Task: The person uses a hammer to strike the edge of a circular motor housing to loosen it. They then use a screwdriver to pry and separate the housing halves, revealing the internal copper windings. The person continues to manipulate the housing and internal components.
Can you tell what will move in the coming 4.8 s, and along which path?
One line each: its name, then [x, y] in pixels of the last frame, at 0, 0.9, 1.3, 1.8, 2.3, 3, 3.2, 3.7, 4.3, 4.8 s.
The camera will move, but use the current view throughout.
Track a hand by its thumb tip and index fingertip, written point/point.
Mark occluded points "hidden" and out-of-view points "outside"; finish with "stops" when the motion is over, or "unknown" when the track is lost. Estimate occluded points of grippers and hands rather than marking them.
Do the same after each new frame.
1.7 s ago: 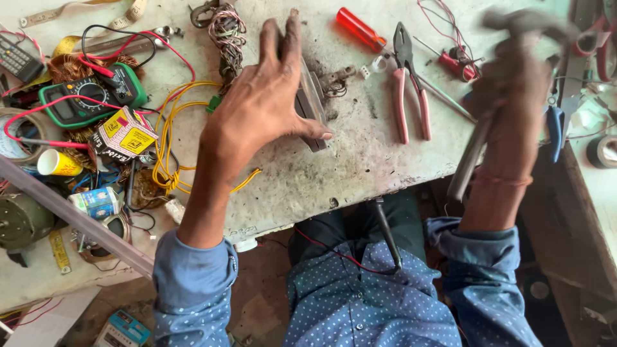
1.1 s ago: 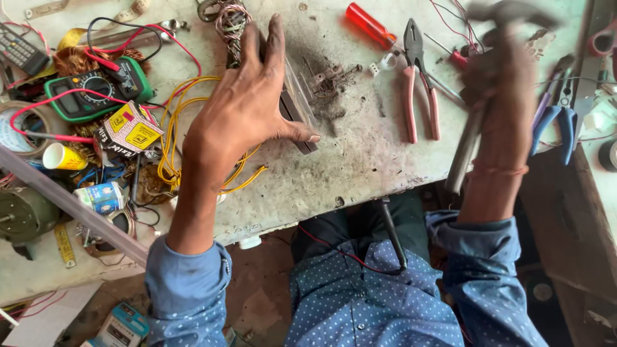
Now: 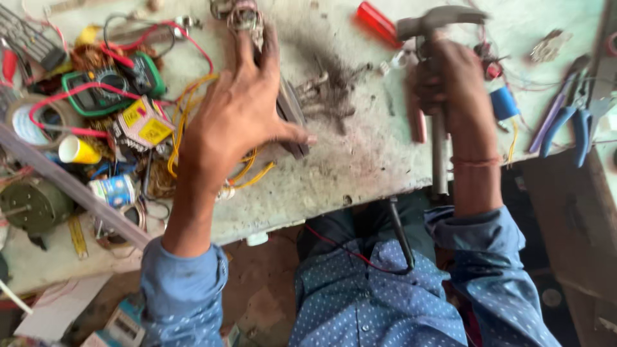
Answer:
claw hammer with metal handle: [439, 82] [397, 72] [390, 102] [398, 99] [392, 110] [392, 110] [385, 103] [426, 85] [395, 112] [370, 118]
round metal motor housing: [281, 104] [255, 107] [259, 108] [254, 109] [257, 113] [278, 100] [277, 100] [278, 100] [261, 105] [259, 108]
left hand: [304, 141]/[260, 19] [279, 138]/[226, 20] [288, 140]/[234, 17] [275, 145]/[228, 31] [279, 148]/[243, 30] [291, 142]/[253, 28] [289, 145]/[252, 22] [286, 141]/[255, 27] [276, 139]/[238, 30] [277, 141]/[238, 29]
right hand: [440, 46]/[435, 67] [410, 29]/[394, 44] [374, 69]/[376, 87] [371, 88]/[379, 75] [298, 114]/[290, 95] [322, 86]/[322, 74] [374, 106]/[387, 81] [423, 87]/[421, 88] [399, 99]/[395, 107] [373, 110]/[364, 118]

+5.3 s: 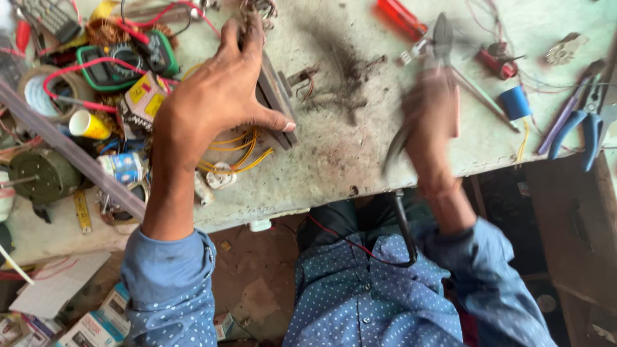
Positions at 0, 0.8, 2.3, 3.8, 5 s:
claw hammer with metal handle: [424, 92] [407, 103] [402, 105] [433, 103] [409, 126]
round metal motor housing: [272, 96] [289, 94] [293, 81] [281, 99] [290, 88]
left hand: [286, 130]/[248, 9] [329, 115]/[299, 27] [310, 143]/[290, 15] [314, 134]/[298, 32] [311, 148]/[243, 76]
right hand: [431, 67]/[416, 73] [401, 112]/[407, 88] [330, 64]/[310, 44] [432, 90]/[419, 106] [305, 68]/[309, 40]

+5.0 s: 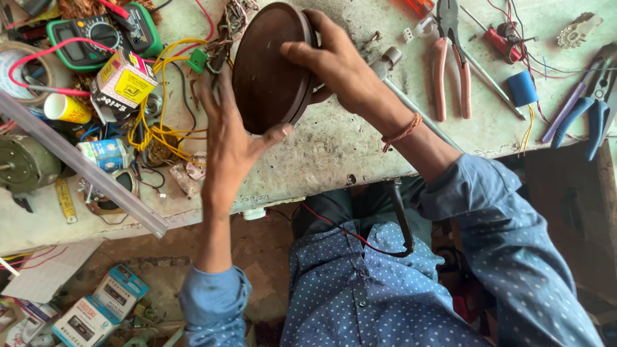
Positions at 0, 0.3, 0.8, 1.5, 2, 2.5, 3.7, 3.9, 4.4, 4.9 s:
claw hammer with metal handle: [407, 102] [407, 102] [407, 102] [407, 102] [401, 111] [503, 53] [397, 90] [399, 99] [410, 97] [420, 91]
round metal motor housing: [276, 69] [287, 71] [300, 65] [291, 78] [290, 78] [289, 69] [244, 88] [252, 87] [249, 90] [239, 98]
left hand: [299, 134]/[225, 56] [312, 140]/[238, 69] [307, 125]/[259, 80] [313, 125]/[277, 19] [304, 131]/[278, 1] [304, 131]/outside [295, 126]/outside [289, 123]/[223, 3] [288, 120]/outside [266, 156]/[208, 36]
right hand: [292, 47]/[297, 16] [330, 48]/[322, 19] [319, 14]/[313, 16] [280, 13]/[290, 21] [385, 107]/[397, 85] [506, 22]/[493, 41] [391, 63]/[378, 73] [384, 79]/[377, 85] [372, 76]/[383, 56] [279, 76]/[281, 74]

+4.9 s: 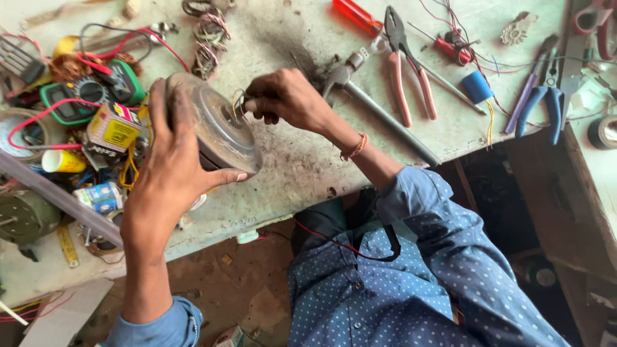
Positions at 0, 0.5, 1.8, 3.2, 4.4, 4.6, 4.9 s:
round metal motor housing: [214, 127] [275, 118] [273, 124] [305, 100] [306, 93] [305, 101] [303, 105]
small red-handled screwdriver: [442, 45] [442, 45] [464, 29] [383, 81] [394, 93] [391, 94] [387, 97]
left hand: [246, 176]/[176, 78] [289, 174]/[229, 111] [290, 180]/[230, 121] [309, 159]/[254, 86] [309, 153]/[260, 82] [304, 160]/[260, 87] [301, 166]/[256, 87]
right hand: [249, 102]/[251, 100] [270, 107]/[275, 98] [471, 38]/[474, 26] [384, 84]/[382, 77] [396, 100]/[393, 91] [392, 98]/[390, 88] [379, 103]/[378, 91]

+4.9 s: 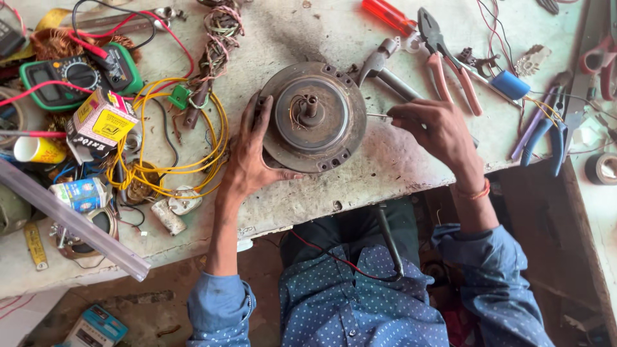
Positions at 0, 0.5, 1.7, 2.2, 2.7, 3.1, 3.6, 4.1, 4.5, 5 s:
round metal motor housing: [312, 118] [308, 119] [302, 124] [305, 120] [310, 119] stops
small red-handled screwdriver: [400, 119] [394, 119] hidden hidden [552, 195] [367, 180] [372, 171] [393, 128] [390, 118] [393, 114]
translucent yellowish tester screwdriver: hidden hidden hidden outside [471, 112] [305, 158] [229, 163] [212, 128] [217, 120] [218, 101]
left hand: [304, 180]/[265, 94] [297, 183]/[265, 97] [291, 183]/[261, 99] [296, 182]/[265, 98] [301, 179]/[266, 96] [316, 183]/[307, 165] [235, 163]/[227, 159] [196, 127]/[195, 119] [204, 113]/[209, 109] [197, 94]/[220, 96]
right hand: [391, 123]/[391, 111] [390, 115]/[393, 127] outside outside [604, 108]/[606, 106] [340, 164]/[343, 155] [344, 168]/[347, 146] [392, 138]/[384, 117] [388, 125]/[387, 111] [391, 116]/[386, 107]

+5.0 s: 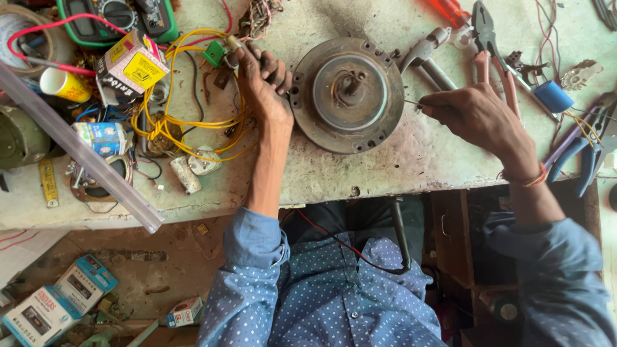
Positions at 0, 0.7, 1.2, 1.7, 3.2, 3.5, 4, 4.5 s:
small red-handled screwdriver: [432, 108] [433, 110] [428, 113] [427, 116] [426, 118] [427, 115] [420, 124] [416, 120]
translucent yellowish tester screwdriver: [255, 66] [256, 62] [254, 64] [268, 41] [252, 55] [257, 51] [263, 53] [251, 60]
left hand: [236, 54]/[257, 60] [242, 44]/[261, 55] [235, 49]/[256, 59] [257, 31]/[278, 48] [223, 30]/[253, 55] [226, 28]/[257, 54] [237, 27]/[261, 52] [220, 36]/[249, 56]
right hand: [430, 110]/[426, 99] [434, 115]/[430, 111] [421, 115]/[430, 118] [429, 115]/[444, 130] [418, 123]/[418, 119] [423, 116]/[431, 128] [417, 125]/[424, 124] [412, 120]/[405, 117]

